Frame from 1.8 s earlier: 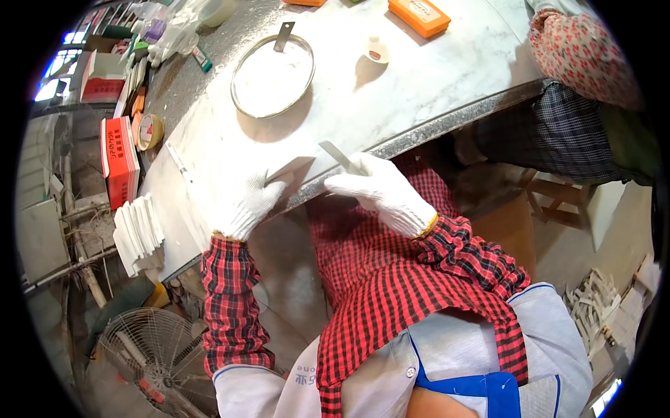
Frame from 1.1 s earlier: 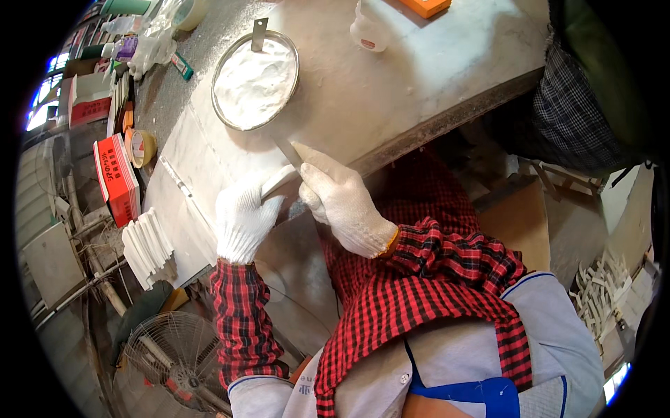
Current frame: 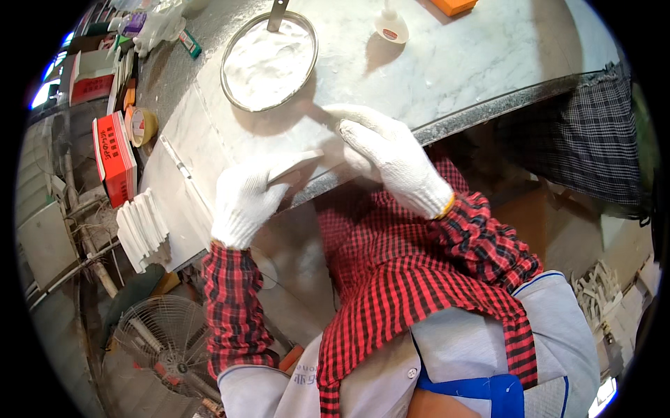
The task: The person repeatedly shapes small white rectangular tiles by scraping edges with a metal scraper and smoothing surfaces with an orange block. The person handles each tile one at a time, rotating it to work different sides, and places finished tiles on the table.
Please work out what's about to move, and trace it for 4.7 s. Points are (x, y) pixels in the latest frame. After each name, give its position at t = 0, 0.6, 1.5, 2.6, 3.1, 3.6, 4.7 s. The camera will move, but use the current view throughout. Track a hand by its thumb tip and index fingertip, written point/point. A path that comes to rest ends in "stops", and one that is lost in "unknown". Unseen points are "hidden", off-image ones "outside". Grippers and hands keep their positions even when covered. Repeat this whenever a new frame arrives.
white rectangular tile: (297, 169) (305, 172) (316, 170) (310, 173) (288, 160) (284, 173) (297, 157)
metal scraper blade: (321, 117) (293, 159) (294, 173) (360, 139) (299, 128) (281, 143) (281, 147)
left hand: (286, 177)/(296, 155) (286, 173)/(284, 158) (293, 174)/(295, 164) (293, 173)/(285, 169) (285, 167)/(290, 143) (283, 171)/(285, 151) (289, 161)/(285, 148)
right hand: (343, 130)/(324, 126) (302, 144)/(313, 128) (305, 153)/(309, 140) (378, 145)/(376, 151) (314, 142)/(298, 132) (307, 153)/(287, 137) (285, 130)/(299, 117)

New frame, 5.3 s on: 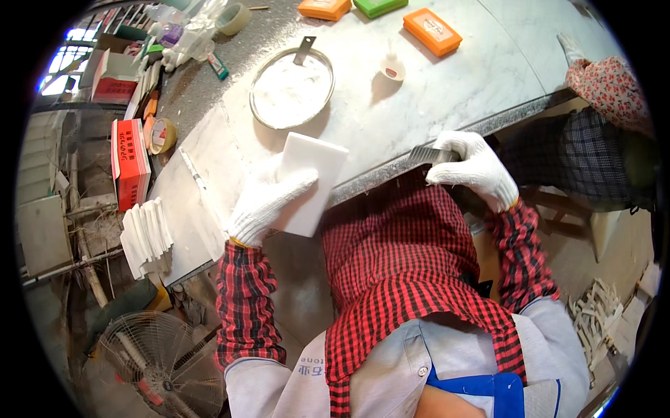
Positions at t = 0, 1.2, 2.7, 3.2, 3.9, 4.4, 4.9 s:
white rectangular tile: (309, 183) (376, 196) (412, 145) (415, 145) (487, 134) (486, 139) (475, 160)
metal scraper blade: (432, 156) (396, 114) (314, 109) stops
orange sanding block: (431, 31) (431, 31) (428, 26) (473, 153) (517, 149) (518, 147) (521, 165)
left hand: (310, 174)/(312, 157) (347, 189)/(331, 151) (401, 146)/(406, 116) (403, 151)/(406, 113) (466, 136)/(498, 107) (460, 132)/(494, 109) (466, 140)/(494, 135)
right hand: (427, 175)/(433, 166) (397, 131)/(387, 126) (425, 49)/(431, 22) (486, 167)/(473, 139) (524, 162)/(518, 136) (517, 157)/(523, 141) (532, 170)/(520, 152)

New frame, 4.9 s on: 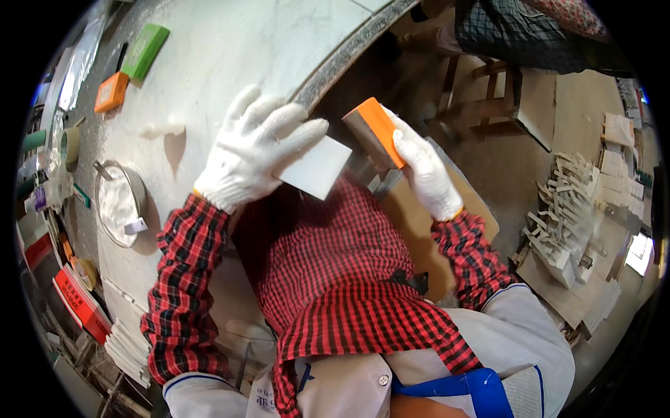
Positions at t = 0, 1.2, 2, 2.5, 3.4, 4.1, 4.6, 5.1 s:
white rectangular tile: (309, 164) (294, 176) (305, 157) (312, 148) (268, 276) (261, 251) (263, 253) (256, 213)
orange sanding block: (376, 134) (326, 142) (273, 42) (292, 32) stops
left hand: (291, 145)/(318, 122) (272, 148)/(297, 111) (277, 141)/(305, 110) (290, 142)/(312, 108) (260, 284)/(306, 236) (249, 253)/(283, 213) (238, 255)/(269, 207) (210, 239)/(224, 204)
right hand: (394, 133)/(374, 111) (338, 162)/(329, 126) (279, 59)/(276, 33) (374, 235)/(375, 216) (239, 163)/(237, 120) (248, 219)/(232, 182) (265, 147)/(258, 178) (272, 167)/(274, 173)

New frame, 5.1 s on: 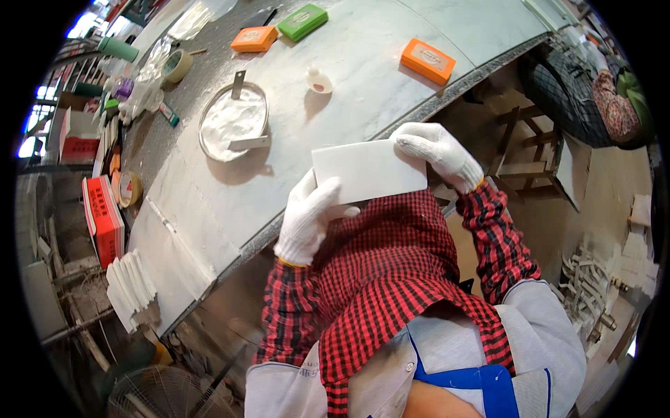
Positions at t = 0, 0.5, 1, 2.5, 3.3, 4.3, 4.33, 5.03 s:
white rectangular tile: (370, 171) (336, 149) (354, 135) (395, 176) (375, 158) (376, 167) (377, 167) (369, 175)
orange sanding block: (427, 61) (418, 56) (283, 159) (398, 68) stops
left hand: (330, 174)/(340, 160) (318, 163)/(318, 157) (299, 169)/(300, 152) (362, 157)/(363, 132) (325, 145)/(355, 125) (316, 149)/(344, 122) (321, 147)/(345, 122) (303, 147)/(338, 137)
right hand: (396, 140)/(389, 150) (404, 65)/(406, 36) (286, 185)/(271, 166) (413, 145)/(389, 149) (419, 208)/(430, 168) (387, 217)/(397, 163) (387, 217)/(397, 163) (379, 220)/(388, 167)

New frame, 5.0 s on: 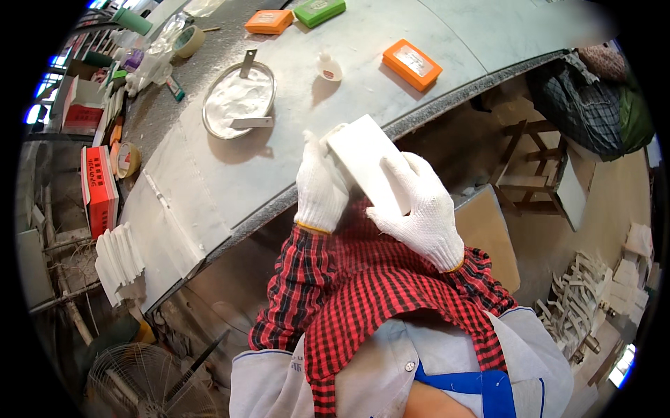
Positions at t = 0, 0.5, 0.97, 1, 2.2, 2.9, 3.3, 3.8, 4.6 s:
white rectangular tile: (371, 165) (338, 185) (316, 212) (316, 213) (330, 208) (332, 209) (331, 213) (334, 214) (334, 219)
metal scraper blade: (252, 122) (252, 122) (249, 119) (250, 119) (343, 148) (305, 163) (298, 163) (298, 162) (294, 159)
left hand: (306, 131)/(342, 125) (323, 173)/(324, 151) (301, 207)/(302, 170) (299, 209)/(301, 171) (314, 195)/(322, 174) (311, 192)/(319, 173) (307, 188)/(322, 173) (311, 188)/(321, 173) (313, 188)/(321, 173)
right hand: (377, 212)/(391, 158) (360, 181)/(362, 150) (284, 116)/(264, 106) (282, 113)/(265, 106) (364, 160)/(367, 148) (325, 176)/(320, 156) (321, 176)/(320, 168) (319, 173)/(321, 168) (316, 173)/(312, 158)

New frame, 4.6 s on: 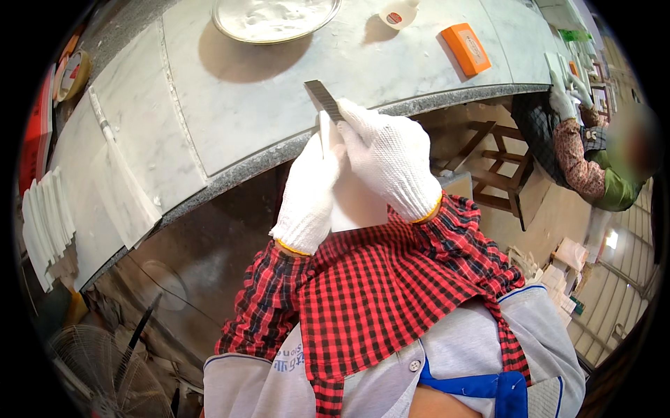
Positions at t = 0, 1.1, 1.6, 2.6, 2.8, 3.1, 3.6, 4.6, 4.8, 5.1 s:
white rectangular tile: (353, 186) (316, 140) (366, 139) (467, 147) (471, 163) (486, 166) (465, 135) (461, 128) stops
metal scraper blade: (325, 101) (413, 151) hidden hidden hidden hidden hidden (363, 26) stops
left hand: (340, 144)/(341, 128) (316, 135)/(302, 111) (355, 124)/(325, 95) (455, 107)/(441, 73) (435, 81)/(421, 59) (423, 45)/(423, 34) (462, 108)/(462, 99) (438, 93)/(453, 92) (443, 98)/(454, 94) (441, 100)/(454, 96)
right hand: (347, 126)/(343, 106) (322, 167)/(306, 143) (209, 28)/(216, 18) (467, 169)/(490, 145) (463, 176)/(479, 148) (487, 171)/(497, 142) (507, 127)/(483, 110) (461, 177)/(475, 132) (450, 177)/(470, 128) (447, 177)/(472, 128)

